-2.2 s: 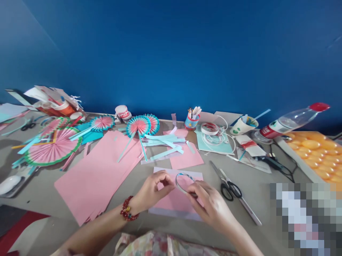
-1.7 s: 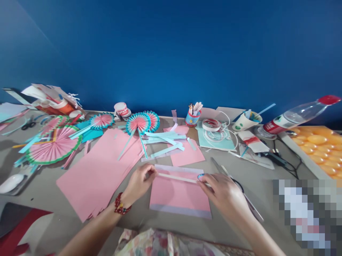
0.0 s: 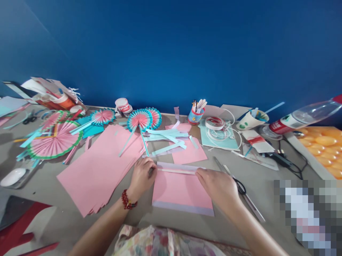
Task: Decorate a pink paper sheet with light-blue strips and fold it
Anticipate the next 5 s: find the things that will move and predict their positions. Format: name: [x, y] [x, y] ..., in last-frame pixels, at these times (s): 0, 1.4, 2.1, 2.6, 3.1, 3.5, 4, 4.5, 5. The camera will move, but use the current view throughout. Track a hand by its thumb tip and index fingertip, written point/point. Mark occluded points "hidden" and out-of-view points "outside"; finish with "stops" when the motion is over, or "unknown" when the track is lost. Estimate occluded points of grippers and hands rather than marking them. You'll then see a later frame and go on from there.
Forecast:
left hand: [154, 168]/[155, 171] [155, 166]/[156, 169] [155, 166]/[156, 169] [155, 167]/[156, 169] [155, 167]/[155, 168] [154, 168]/[155, 169] [186, 201]/[188, 172] [185, 203]/[189, 175] [188, 206]/[192, 175]

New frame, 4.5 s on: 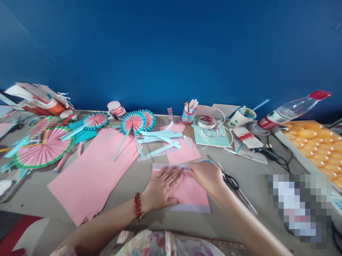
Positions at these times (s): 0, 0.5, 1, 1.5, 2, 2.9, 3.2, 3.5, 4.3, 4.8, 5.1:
thin roll of double-sided tape: hidden hidden hidden [212, 168] [213, 168] [215, 166] [214, 165] [217, 167] [223, 175] [213, 169] [205, 170]
left hand: [182, 203]/[184, 174] [185, 206]/[187, 174] [185, 208]/[190, 177] [185, 208]/[190, 177] [185, 208]/[190, 177] [185, 208]/[189, 177] [194, 209]/[196, 178] [200, 203]/[203, 176] [203, 215]/[203, 178] [179, 194]/[182, 173] [163, 195]/[164, 171]

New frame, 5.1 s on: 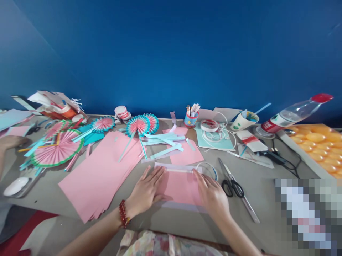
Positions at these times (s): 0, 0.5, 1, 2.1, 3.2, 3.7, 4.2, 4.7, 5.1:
thin roll of double-sided tape: [207, 172] [204, 173] [204, 173] [170, 165] [175, 169] [177, 169] [178, 168] [180, 167] [181, 166]
pink paper sheet with pale strip borders: [180, 188] [177, 188] [176, 188] [184, 198] stops
left hand: [166, 197]/[167, 172] [155, 174]/[155, 160] [155, 167]/[155, 157] [160, 176]/[162, 162] [160, 177]/[164, 164] [161, 176]/[164, 164] [164, 175]/[165, 160] [162, 173]/[163, 158] [156, 170]/[158, 160]
right hand: [202, 184]/[193, 171] [201, 183]/[193, 171] [201, 184]/[193, 172] [170, 174]/[163, 165] [171, 173]/[167, 165] [172, 176]/[168, 165] [174, 175]/[170, 164] stops

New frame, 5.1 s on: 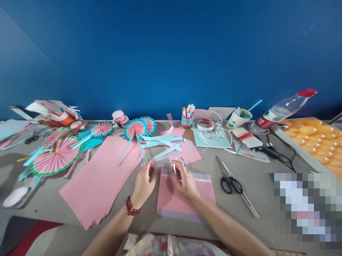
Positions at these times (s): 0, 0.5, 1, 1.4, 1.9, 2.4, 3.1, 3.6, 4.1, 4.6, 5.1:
thin roll of double-sided tape: [180, 166] [185, 173] [187, 188] [190, 190] [205, 184] [207, 183] [202, 177] stops
pink paper sheet with pale strip borders: [186, 196] [187, 200] [187, 200] [187, 200] [174, 180] [170, 177] stops
left hand: [155, 171]/[157, 161] [172, 180]/[173, 172] [172, 182]/[179, 185] [169, 186]/[173, 190] [161, 175]/[161, 179] [151, 188]/[151, 191] [147, 190]/[147, 194] stops
right hand: [175, 173]/[171, 163] [185, 185]/[173, 172] [188, 193]/[181, 182] [197, 196]/[193, 175] [202, 191]/[199, 191] [205, 187]/[204, 190] [197, 182]/[198, 186] [196, 184]/[199, 190] stops

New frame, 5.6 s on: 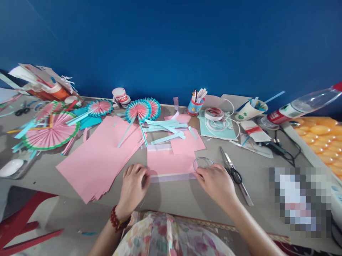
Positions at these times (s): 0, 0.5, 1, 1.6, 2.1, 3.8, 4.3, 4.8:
left hand: [146, 175]/[147, 177] [146, 175]/[147, 176] [148, 176]/[151, 175] [181, 207]/[185, 175] [180, 201]/[182, 172] unknown
right hand: [196, 172]/[200, 177] [196, 172]/[200, 177] [197, 172]/[200, 177] [197, 173]/[201, 174] [203, 168]/[206, 172] stops

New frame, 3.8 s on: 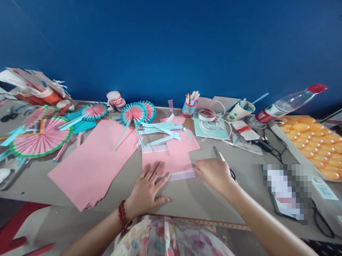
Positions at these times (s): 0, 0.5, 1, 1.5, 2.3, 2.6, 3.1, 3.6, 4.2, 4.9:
thin roll of double-sided tape: hidden hidden hidden [209, 162] [211, 165] [211, 169] [210, 171] [242, 178] [248, 162] [248, 162]
pink paper sheet with pale strip borders: hidden hidden [167, 163] [167, 163] [166, 163] [165, 164] [165, 163] [165, 167] [166, 164] [175, 176]
right hand: [198, 169]/[203, 172] [198, 170]/[202, 172] [198, 170]/[203, 171] [198, 170]/[202, 170] [203, 171]/[204, 172] [203, 174]/[204, 175] [205, 177]/[205, 181] [233, 186]/[231, 183] [216, 171]/[212, 165] [187, 169]/[180, 159]

